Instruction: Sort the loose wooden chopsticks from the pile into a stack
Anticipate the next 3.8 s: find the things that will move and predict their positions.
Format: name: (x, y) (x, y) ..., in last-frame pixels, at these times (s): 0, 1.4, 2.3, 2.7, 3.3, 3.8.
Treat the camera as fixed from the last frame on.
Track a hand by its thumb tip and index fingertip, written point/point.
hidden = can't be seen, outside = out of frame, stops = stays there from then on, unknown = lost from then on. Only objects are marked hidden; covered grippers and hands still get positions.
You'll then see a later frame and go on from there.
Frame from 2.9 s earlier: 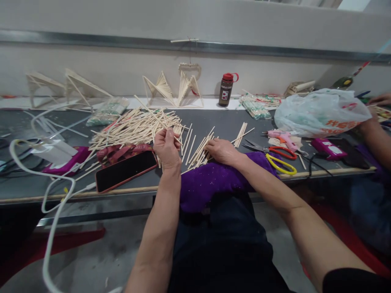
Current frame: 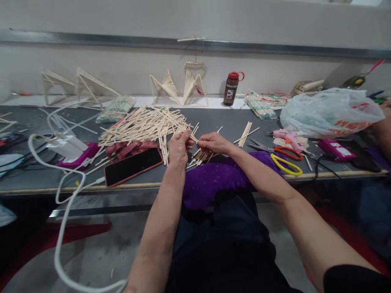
small bunch of wooden chopsticks: (182, 129) (196, 129) (194, 131) (191, 127) (174, 119) (170, 118)
wooden chopstick: hidden hidden hidden hidden (197, 137) (197, 124)
left hand: (192, 129)/(190, 135) (198, 135)/(199, 142) (193, 141)/(193, 147) (192, 135)/(193, 143) (184, 129)/(187, 130) (181, 127)/(185, 128)
right hand: (197, 145)/(200, 149) (199, 145)/(204, 149) (210, 146)/(210, 148) (217, 132)/(213, 134) (212, 130)/(210, 131) (214, 126)/(210, 126)

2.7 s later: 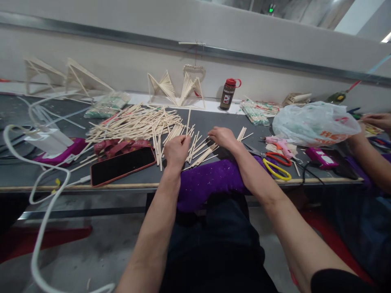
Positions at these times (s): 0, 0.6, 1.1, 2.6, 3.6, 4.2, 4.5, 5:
small bunch of wooden chopsticks: (188, 129) (171, 119) (167, 118) (184, 134) (178, 128) (173, 126) (177, 124) (187, 131)
wooden chopstick: hidden (193, 139) (193, 126) (185, 137) hidden hidden hidden hidden
left hand: (189, 137)/(189, 145) (181, 130)/(184, 132) (178, 128)/(182, 130) (192, 137)/(194, 140) (194, 136)/(192, 142) (186, 133)/(188, 139) (188, 133)/(190, 138) (196, 138)/(195, 143)
right hand: (213, 135)/(209, 137) (209, 133)/(206, 134) (211, 129)/(207, 129) (195, 155)/(197, 147) (192, 151)/(200, 156) (192, 150)/(195, 154) (196, 148)/(196, 153) (201, 138)/(198, 140)

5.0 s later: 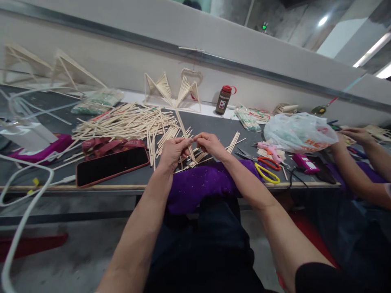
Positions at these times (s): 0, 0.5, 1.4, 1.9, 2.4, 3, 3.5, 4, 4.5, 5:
small bunch of wooden chopsticks: (184, 133) (195, 133) (150, 125) (150, 125) (175, 128) (146, 126) (151, 129) (159, 128) (163, 127) (172, 129)
wooden chopstick: hidden hidden (183, 145) (209, 162) stops
wooden chopstick: hidden hidden hidden hidden hidden hidden (186, 138) (198, 120) (209, 126) (217, 152)
left hand: (193, 140)/(191, 145) (199, 145)/(198, 151) (162, 127)/(168, 129) (162, 127)/(168, 130) (182, 133)/(185, 140) (158, 128)/(164, 131) (161, 128)/(166, 131) (172, 130)/(176, 133) stops
right hand: (197, 141)/(194, 143) (195, 138)/(196, 142) (194, 143)/(193, 145) (219, 159)/(218, 160) (188, 149)/(185, 148) (192, 130)/(186, 131) (197, 131)/(194, 131) (213, 110)/(214, 108) (219, 115)/(220, 115) (236, 147)/(235, 147)

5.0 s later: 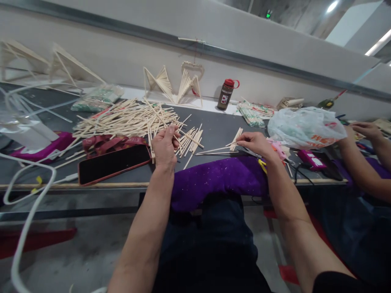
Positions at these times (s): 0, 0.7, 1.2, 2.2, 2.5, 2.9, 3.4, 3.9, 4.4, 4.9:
small bunch of wooden chopsticks: (172, 125) (151, 128) (159, 124) (170, 131) (171, 131) (192, 156) (189, 130) (188, 125) (184, 124) (186, 127)
wooden chopstick: hidden (189, 138) (195, 129) (198, 121) (198, 120) (198, 153) (190, 131) hidden hidden hidden
left hand: (173, 125)/(177, 128) (158, 124)/(164, 126) (169, 125)/(173, 128) (185, 135)/(187, 137) (182, 129)/(185, 132) (207, 146)/(206, 153) (194, 127)/(192, 130) (198, 134)/(194, 136) (196, 133)/(193, 137) (195, 131)/(193, 136)
right hand: (239, 143)/(237, 143) (200, 146)/(197, 141) (205, 142)/(200, 137) (210, 136)/(207, 133) (215, 131)/(211, 130) (214, 138)/(215, 138) (206, 144)/(205, 140) (199, 153)/(199, 149) (197, 152)/(193, 150) (194, 149)/(197, 152)

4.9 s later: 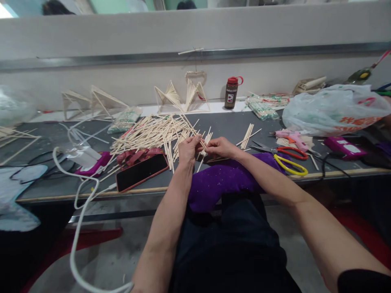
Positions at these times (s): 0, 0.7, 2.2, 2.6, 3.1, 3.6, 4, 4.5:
small bunch of wooden chopsticks: (194, 133) (192, 137) (194, 139) (195, 141) (197, 139) (227, 148) (208, 133) (166, 125)
left hand: (203, 135)/(202, 139) (187, 132)/(190, 132) (199, 135)/(198, 138) (199, 136)/(198, 139) (198, 134)/(199, 137) (221, 154)/(224, 153) (208, 139)/(211, 139) (174, 131)/(179, 131)
right hand: (204, 151)/(208, 154) (212, 150)/(214, 152) (209, 148)/(212, 151) (210, 152)/(212, 154) (213, 150)/(211, 151) (244, 116)/(243, 114) (233, 127)/(230, 125) (216, 154)/(218, 155)

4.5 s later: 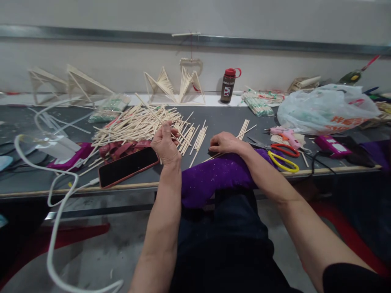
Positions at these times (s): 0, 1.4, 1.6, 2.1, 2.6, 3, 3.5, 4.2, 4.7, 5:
small bunch of wooden chopsticks: (156, 116) (163, 116) (163, 116) (162, 116) (159, 116) (146, 118) (152, 118) (164, 116) (175, 117) (160, 115)
wooden chopstick: hidden (198, 137) (198, 133) (199, 123) (204, 137) (217, 154) (217, 154) hidden hidden hidden
wooden chopstick: hidden hidden hidden hidden hidden hidden (190, 143) (223, 150) hidden hidden
wooden chopstick: hidden hidden hidden hidden hidden hidden hidden (205, 141) (196, 142) (196, 140)
left hand: (165, 122)/(171, 123) (172, 123)/(177, 125) (172, 123)/(178, 125) (172, 123)/(177, 125) (168, 123)/(173, 124) (157, 123)/(165, 125) (162, 126)/(169, 127) (173, 126)/(178, 128) (180, 129)/(185, 131) (170, 127)/(176, 127)
right hand: (210, 150)/(212, 150) (213, 128)/(209, 127) (215, 128)/(212, 128) (217, 126)/(214, 125) (224, 139)/(219, 140) (224, 139)/(220, 142) (204, 129)/(203, 131) (236, 139)/(233, 140) (206, 138)/(206, 138) (202, 143)/(198, 144)

